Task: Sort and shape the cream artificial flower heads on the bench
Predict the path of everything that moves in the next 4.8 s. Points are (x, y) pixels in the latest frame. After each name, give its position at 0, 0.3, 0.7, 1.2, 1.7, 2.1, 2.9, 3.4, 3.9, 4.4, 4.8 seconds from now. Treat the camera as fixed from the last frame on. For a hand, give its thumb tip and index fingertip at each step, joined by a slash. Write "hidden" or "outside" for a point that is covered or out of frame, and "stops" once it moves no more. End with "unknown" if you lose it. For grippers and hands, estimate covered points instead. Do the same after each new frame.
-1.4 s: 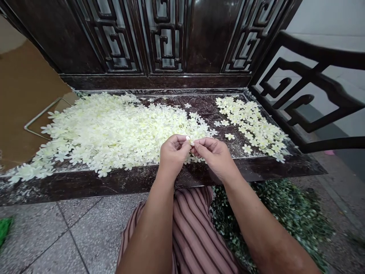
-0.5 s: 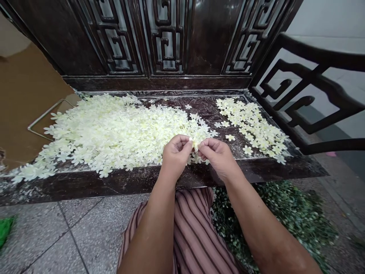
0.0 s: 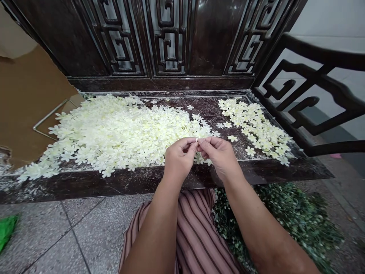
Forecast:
cream artificial flower head: (197, 141) (201, 142) (202, 142) (204, 143) (203, 142) (203, 142) (196, 144) (196, 145) (197, 147) (201, 146) (204, 145)
left hand: (197, 144)/(199, 141) (200, 147)/(206, 142) (201, 148)/(207, 143) (202, 149)/(209, 146) (201, 148)/(207, 144) (202, 148)/(206, 144) (196, 140)/(193, 142) (197, 140)/(195, 144) (198, 143)/(196, 145) (199, 144)/(197, 143) (203, 146)/(204, 146)
right hand: (194, 140)/(198, 145) (199, 141)/(202, 146) (201, 142)/(203, 147) (202, 145)/(205, 148) (202, 143)/(204, 147) (203, 142)/(204, 147) (199, 144)/(202, 146) (200, 145)/(200, 149) (201, 149)/(203, 149) (203, 146)/(204, 147) (205, 146)/(205, 146)

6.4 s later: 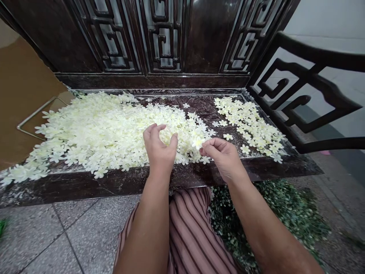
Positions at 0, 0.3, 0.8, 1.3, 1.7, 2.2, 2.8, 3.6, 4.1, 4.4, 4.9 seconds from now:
left hand: (174, 134)/(170, 130) (199, 146)/(201, 147) (198, 147)/(202, 147) (198, 147)/(202, 148) (200, 148)/(201, 149) (199, 148)/(200, 150) (172, 135)/(170, 131) (198, 149)/(200, 148) (199, 149)/(200, 149) (197, 149)/(198, 150) (194, 149)/(195, 151)

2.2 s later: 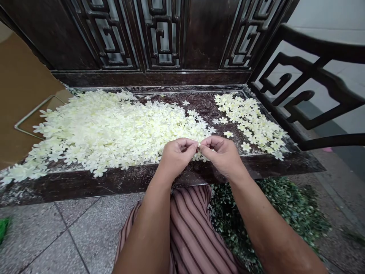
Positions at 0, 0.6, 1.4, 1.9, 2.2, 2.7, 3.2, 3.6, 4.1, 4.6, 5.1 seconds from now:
cream artificial flower head: (199, 145) (198, 142) (198, 145) (199, 145) (197, 146) (197, 146) (202, 143) (196, 144) (197, 142) (195, 143) (192, 141)
left hand: (199, 146)/(199, 148) (171, 133)/(169, 128) (197, 147)/(199, 146) (198, 147)/(199, 147) (196, 147)/(197, 147) (193, 147)/(195, 149) (175, 136)/(175, 136) (190, 143)/(192, 145) (195, 145)/(198, 147) (189, 142)/(192, 144) (180, 137)/(182, 139)

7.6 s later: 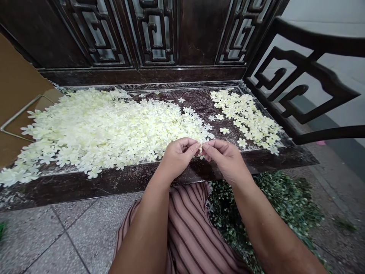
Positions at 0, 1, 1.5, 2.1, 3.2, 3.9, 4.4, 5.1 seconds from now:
cream flower head with yellow center: (225, 130) (225, 130) (225, 130) (225, 130) (226, 128) (198, 141) stops
left hand: (200, 146)/(200, 150) (199, 151)/(201, 154) (199, 150)/(205, 152) (190, 142)/(191, 150) (192, 136)/(194, 132) (197, 136)/(198, 142) (196, 138)/(197, 143) (199, 137)/(198, 144)
right hand: (202, 145)/(201, 152) (201, 151)/(202, 157) (203, 150)/(203, 155) (205, 147)/(205, 150) (228, 129)/(228, 128) (202, 145)/(205, 141) (199, 148)/(201, 147) (199, 145)/(202, 148)

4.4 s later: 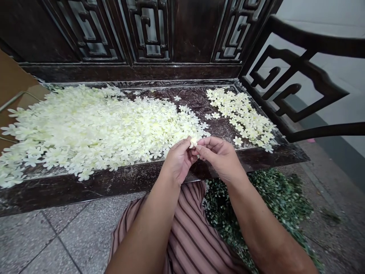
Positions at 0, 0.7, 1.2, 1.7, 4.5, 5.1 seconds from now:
cream flower head with yellow center: (193, 142) (194, 141) (212, 157) hidden hidden hidden
left hand: (192, 137)/(193, 143) (195, 136)/(194, 143) (196, 139)/(200, 138) (180, 140)/(188, 125) unknown
right hand: (195, 147)/(197, 146) (195, 145)/(198, 147) (193, 153)/(192, 147) (153, 174)/(158, 139) (125, 144)/(152, 116) (138, 117)/(164, 101)

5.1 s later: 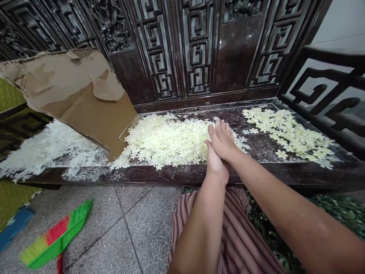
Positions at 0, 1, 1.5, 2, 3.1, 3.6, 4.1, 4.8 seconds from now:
left hand: (203, 138)/(217, 126) (199, 136)/(206, 125) (195, 137)/(204, 128) (205, 140)/(214, 136) (198, 138)/(214, 131) (206, 134)/(223, 120) unknown
right hand: (204, 129)/(213, 121) (198, 127)/(204, 121) (191, 146)/(197, 131) (211, 126)/(208, 126) (204, 136)/(204, 128) (215, 124)/(216, 119) unknown

